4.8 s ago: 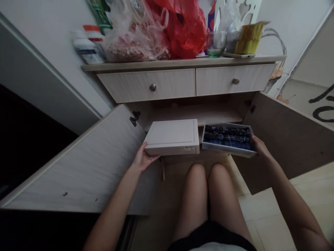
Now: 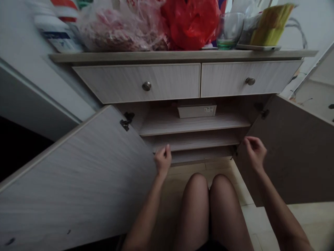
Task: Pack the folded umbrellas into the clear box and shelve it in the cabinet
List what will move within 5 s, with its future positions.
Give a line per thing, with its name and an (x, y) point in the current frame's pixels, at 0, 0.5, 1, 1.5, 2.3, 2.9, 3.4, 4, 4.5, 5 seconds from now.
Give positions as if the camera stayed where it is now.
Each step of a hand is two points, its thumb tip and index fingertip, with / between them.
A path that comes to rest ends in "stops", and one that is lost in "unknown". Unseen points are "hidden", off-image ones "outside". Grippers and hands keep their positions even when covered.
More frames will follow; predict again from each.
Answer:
light wood cabinet door: (78, 188) (78, 188) (104, 180) (155, 153) (163, 140) (161, 138) (160, 141) (160, 141) (160, 141) (162, 135)
light wood cabinet door: (290, 152) (290, 152) (281, 151) (250, 138) (235, 134) (235, 133) (237, 135) (237, 135) (237, 135) (233, 132)

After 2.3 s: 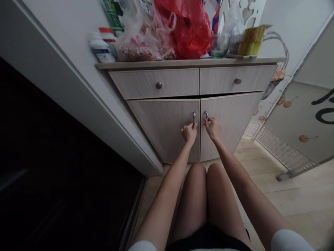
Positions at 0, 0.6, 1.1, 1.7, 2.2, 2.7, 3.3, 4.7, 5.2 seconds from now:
light wood cabinet door: (168, 130) (167, 128) (167, 128) (167, 128) (167, 128) (167, 128) (166, 133) (105, 163) (105, 163)
light wood cabinet door: (229, 125) (228, 124) (228, 124) (228, 124) (228, 124) (227, 124) (234, 129) (274, 137) (274, 137)
left hand: (196, 125)/(195, 126) (196, 120)/(195, 121) (196, 120)/(196, 121) (184, 120)/(182, 110) (186, 124)/(185, 115) (198, 118)/(196, 115) (185, 139)/(183, 139) (104, 192)/(80, 188) unknown
right hand: (205, 119)/(206, 121) (203, 114)/(204, 116) (202, 114)/(203, 116) (215, 119)/(214, 106) (216, 123)/(216, 109) (200, 114)/(201, 111) (221, 134)/(222, 132) (318, 166)/(324, 156) unknown

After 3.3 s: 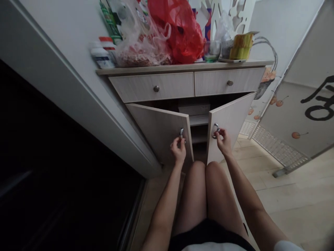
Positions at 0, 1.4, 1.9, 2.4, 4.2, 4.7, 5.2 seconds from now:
white box cover: (194, 108) (194, 108) (194, 108) (192, 108) (167, 114) stops
light wood cabinet door: (164, 133) (106, 164) stops
light wood cabinet door: (229, 128) (268, 134) stops
left hand: (182, 139)/(181, 138) (107, 188)/(85, 186) unknown
right hand: (217, 132)/(217, 131) (303, 158)/(309, 148) unknown

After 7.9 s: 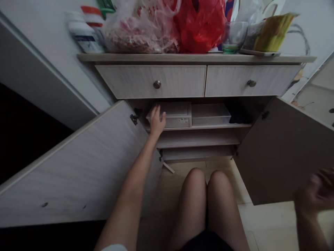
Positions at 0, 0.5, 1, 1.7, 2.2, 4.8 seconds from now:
light wood cabinet door: (91, 174) (103, 166) (115, 162) (165, 138) (168, 132) (166, 133)
light wood cabinet door: (287, 150) (297, 156) (274, 155) (239, 134) (236, 132) (235, 131)
left hand: (165, 113)/(162, 107) outside/(12, 228) (63, 226)/(60, 215) (186, 152)/(185, 151) (198, 129)/(198, 128) unknown

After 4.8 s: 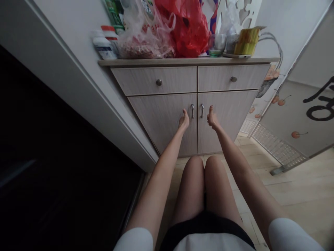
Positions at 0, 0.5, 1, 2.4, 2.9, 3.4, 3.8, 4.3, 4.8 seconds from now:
clear plastic box: (203, 108) (203, 108) (203, 108) (203, 108) (203, 108) (205, 108) (204, 108) (208, 110) (206, 137)
light wood cabinet door: (166, 125) (166, 124) (166, 126) (115, 151) (110, 151) stops
light wood cabinet door: (224, 121) (224, 121) hidden (270, 133) stops

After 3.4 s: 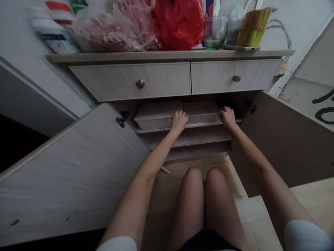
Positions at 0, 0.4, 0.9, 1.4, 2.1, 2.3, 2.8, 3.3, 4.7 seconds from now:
clear plastic box: (202, 113) (201, 112) (206, 117) (205, 154) (201, 165) stops
blue folded umbrella: (225, 111) (225, 111) (225, 111) (225, 111) (225, 111) (225, 111) (221, 108) (217, 113) (198, 153)
left hand: (186, 118)/(188, 119) (186, 117)/(187, 121) (188, 126)/(189, 127) (179, 171)/(181, 171) unknown
right hand: (219, 114)/(218, 113) (218, 112)/(218, 113) (228, 121)/(228, 122) (232, 165)/(232, 167) (225, 173)/(225, 172) (224, 143)/(223, 139) (221, 118)/(222, 113) (222, 118)/(226, 116) (228, 116)/(230, 113)

